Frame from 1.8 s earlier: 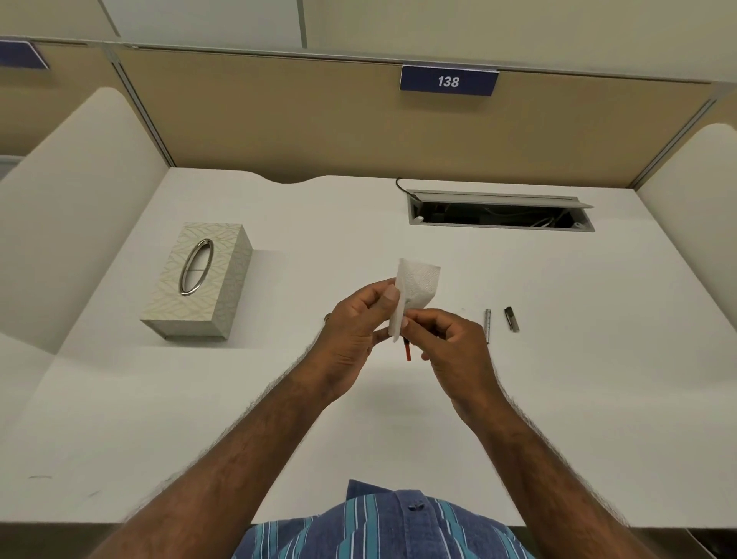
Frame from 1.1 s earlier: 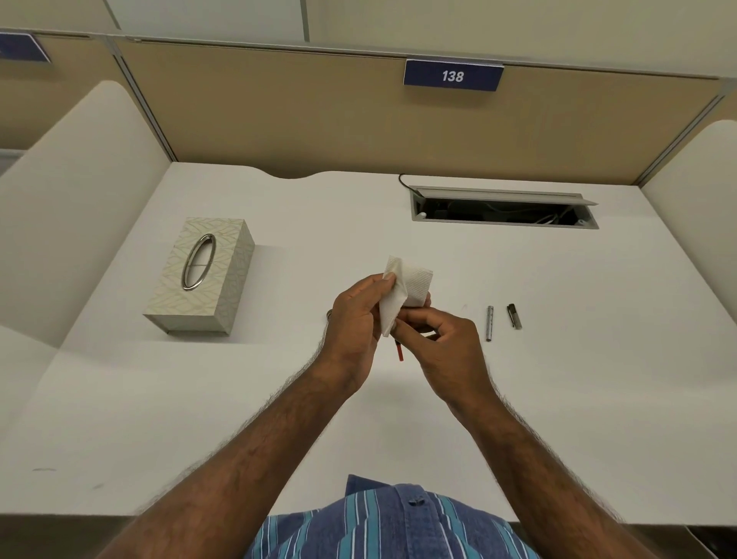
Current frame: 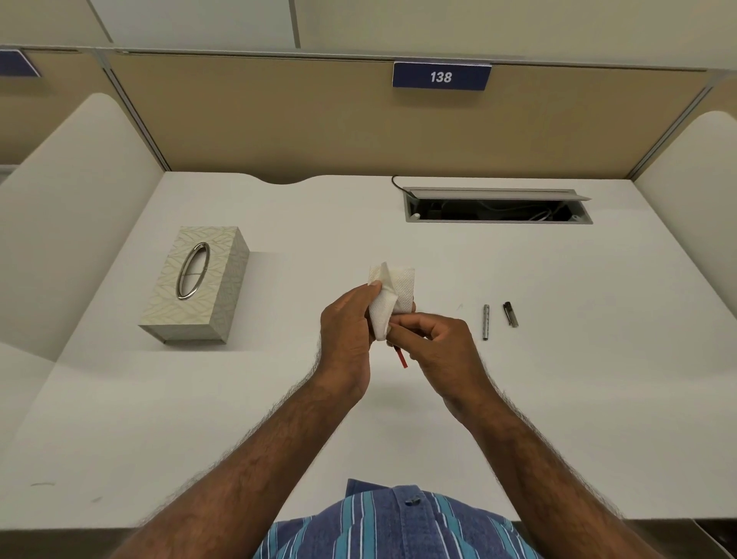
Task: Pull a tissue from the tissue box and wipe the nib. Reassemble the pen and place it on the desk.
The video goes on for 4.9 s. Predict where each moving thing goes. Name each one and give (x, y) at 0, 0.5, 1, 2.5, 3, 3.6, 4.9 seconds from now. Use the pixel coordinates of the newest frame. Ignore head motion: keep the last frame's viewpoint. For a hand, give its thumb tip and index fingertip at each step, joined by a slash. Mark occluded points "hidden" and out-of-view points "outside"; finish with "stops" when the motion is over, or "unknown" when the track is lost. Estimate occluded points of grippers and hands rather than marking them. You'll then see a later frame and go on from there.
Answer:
white paper tissue: (390, 294) (366, 288) (382, 312) (397, 299) (391, 297) (359, 286) hidden
fountain pen nib section with red-tipped converter: (396, 347) (404, 331) (404, 321) (401, 339) (398, 340) (397, 338) (453, 324)
left hand: (377, 290)/(388, 296) (355, 275)/(367, 285) (371, 293)/(388, 296) (384, 288)/(403, 296) (376, 292)/(400, 292) (350, 282)/(361, 275) (445, 309)/(449, 318)
right hand: (388, 325)/(384, 324) (404, 333)/(402, 333) (403, 325)/(404, 324) (396, 324)/(396, 329) (394, 331)/(390, 328) (399, 342)/(396, 341) (463, 325)/(459, 331)

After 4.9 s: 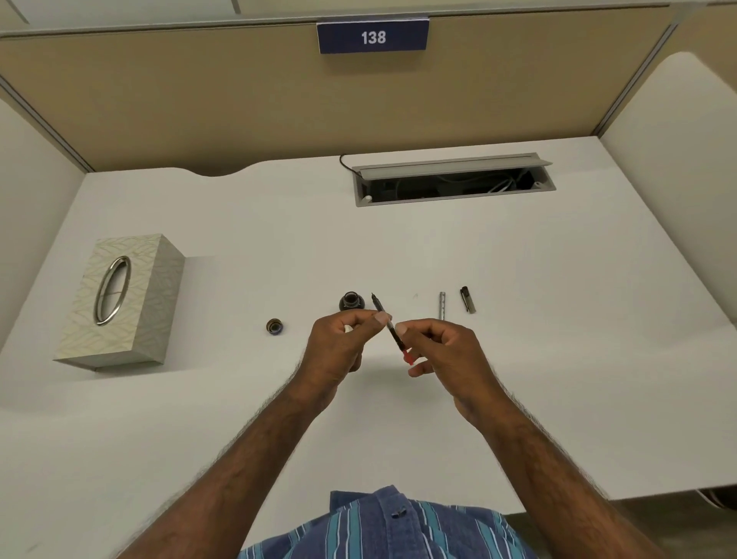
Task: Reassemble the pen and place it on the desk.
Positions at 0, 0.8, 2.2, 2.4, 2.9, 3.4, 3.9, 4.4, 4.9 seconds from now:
fountain pen nib section with red-tipped converter: (391, 328) (399, 312) (401, 310) (409, 313) (416, 307) (418, 297) (420, 298) (421, 299) (422, 303)
silver patterned pen barrel: (442, 307) (438, 308) (432, 349) (434, 344) (434, 333) (435, 326) (438, 324) stops
left hand: (381, 313)/(387, 321) (387, 299)/(391, 306) (391, 302)/(394, 304) (400, 305)/(402, 306) (417, 311)/(419, 313) (417, 299)/(422, 300) (422, 299)/(423, 303) (424, 301)/(425, 306) (425, 305)/(426, 309)
right hand: (403, 329)/(399, 334) (435, 316)/(448, 327) (441, 366)/(453, 373) (442, 361)/(452, 367) (445, 351)/(452, 352) (446, 345)/(454, 344) (449, 340)/(452, 337) (453, 340)/(446, 344) (450, 344)/(450, 343)

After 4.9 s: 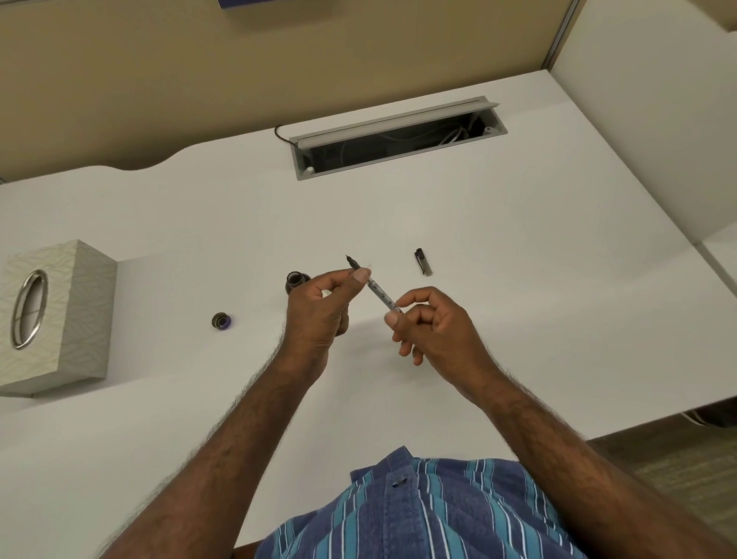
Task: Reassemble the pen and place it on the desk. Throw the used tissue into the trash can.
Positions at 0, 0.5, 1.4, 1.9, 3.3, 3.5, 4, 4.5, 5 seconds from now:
fountain pen nib section with red-tipped converter: (360, 272) (360, 274) (364, 278) (366, 276) (369, 284) (368, 285) (378, 284) (381, 267) (383, 270)
silver patterned pen barrel: (383, 297) (383, 300) (383, 297) (386, 300) (384, 304) (383, 305) (390, 305) (387, 280) (387, 279)
left hand: (362, 273)/(366, 277) (361, 275)/(366, 280) (364, 278)/(370, 281) (367, 277)/(373, 281) (369, 284)/(376, 291) (369, 285)/(375, 292) (375, 284)/(379, 293) (361, 290)/(368, 303) (358, 293)/(367, 305)
right hand: (395, 311)/(397, 311) (401, 306)/(393, 310) (400, 307)/(393, 310) (389, 314)/(393, 310) (394, 314)/(389, 321) (394, 316)/(390, 321) (390, 306)/(394, 310) (389, 281)/(391, 289) (390, 285)/(399, 303)

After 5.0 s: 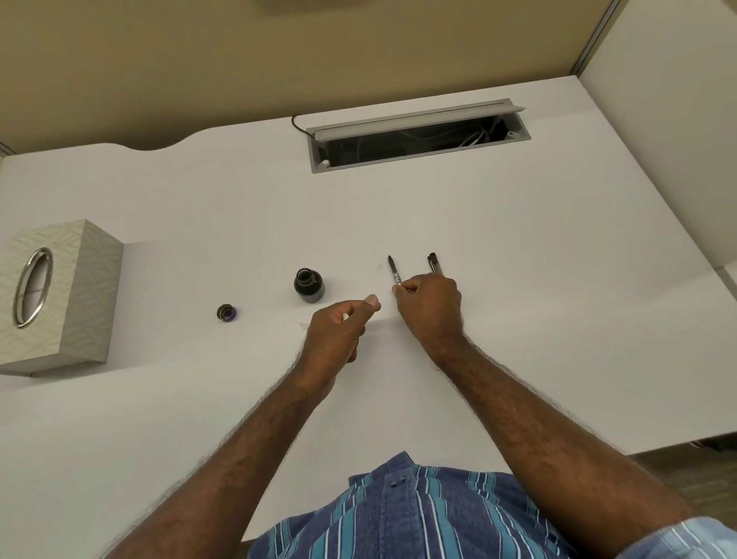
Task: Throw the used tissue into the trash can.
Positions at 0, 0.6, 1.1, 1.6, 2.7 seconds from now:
white paper tissue: hidden (347, 346) (323, 387) (182, 456) outside
silver patterned pen barrel: (398, 282) (399, 285) (403, 300) (403, 300) hidden
left hand: (370, 296)/(377, 309) (345, 297)/(365, 313) (318, 347)/(333, 333) (161, 447)/(165, 443) outside
right hand: (401, 288)/(409, 308) (398, 293)/(406, 292) (321, 378)/(332, 369) (170, 444)/(185, 449) outside

